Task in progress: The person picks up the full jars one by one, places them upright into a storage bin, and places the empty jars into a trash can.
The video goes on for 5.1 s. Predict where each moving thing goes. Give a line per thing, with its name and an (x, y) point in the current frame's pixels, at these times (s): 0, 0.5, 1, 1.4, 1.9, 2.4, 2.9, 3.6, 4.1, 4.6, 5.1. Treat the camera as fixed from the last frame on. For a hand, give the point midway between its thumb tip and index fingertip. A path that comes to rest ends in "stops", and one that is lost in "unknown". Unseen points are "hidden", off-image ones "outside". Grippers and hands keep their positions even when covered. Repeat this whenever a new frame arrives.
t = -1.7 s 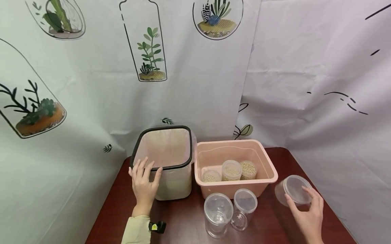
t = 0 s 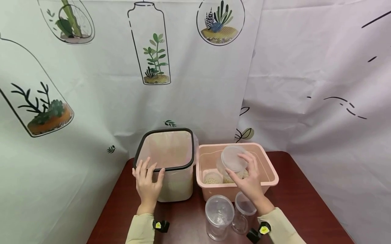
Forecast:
short clear empty jar: (232, 161) (214, 152) (194, 146) (182, 148) (175, 157) hidden hidden hidden hidden hidden hidden
right hand: (232, 164) (212, 156) (190, 151) (176, 153) (173, 159) (177, 159) (188, 160) (208, 163) (221, 170) (240, 182) (247, 194)

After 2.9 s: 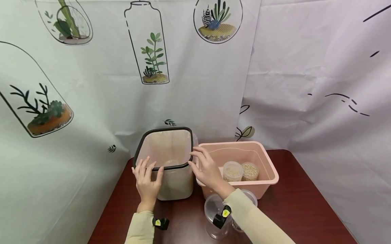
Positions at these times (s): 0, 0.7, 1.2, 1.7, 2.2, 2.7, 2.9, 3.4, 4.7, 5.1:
tall narrow clear empty jar: (246, 207) (246, 207) (246, 207) (246, 207) (246, 207) (246, 207) (240, 204) (241, 207) (239, 177) (227, 163)
right hand: (186, 159) (206, 162) (219, 169) (238, 181) (245, 193) (243, 204) (242, 208) (243, 209) (250, 179) (238, 163)

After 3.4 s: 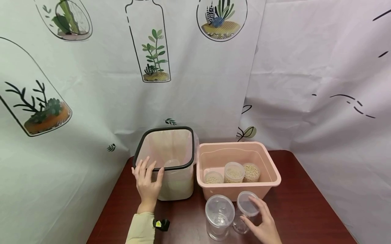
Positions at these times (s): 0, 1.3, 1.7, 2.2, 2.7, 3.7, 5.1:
tall narrow clear empty jar: (246, 212) (247, 183) (235, 168) (216, 151) (198, 143) (177, 148) (180, 159)
right hand: (245, 211) (254, 182) (242, 166) (221, 151) (201, 143) (173, 150) (193, 166)

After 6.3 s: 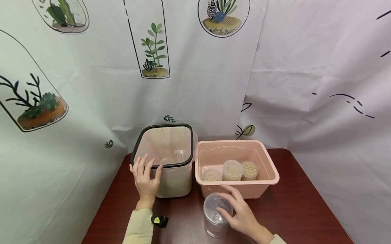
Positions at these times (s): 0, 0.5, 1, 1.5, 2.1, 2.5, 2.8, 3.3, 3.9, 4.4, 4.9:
large wide clear empty jar: (217, 215) (217, 215) (217, 214) (217, 213) (221, 196) (224, 177) (222, 163) (205, 145) (177, 143) (166, 150) (164, 156)
right hand: (215, 205) (217, 216) (216, 221) (217, 217) (225, 199) (231, 181) (229, 168) (210, 152) (176, 149) (163, 154) (166, 154)

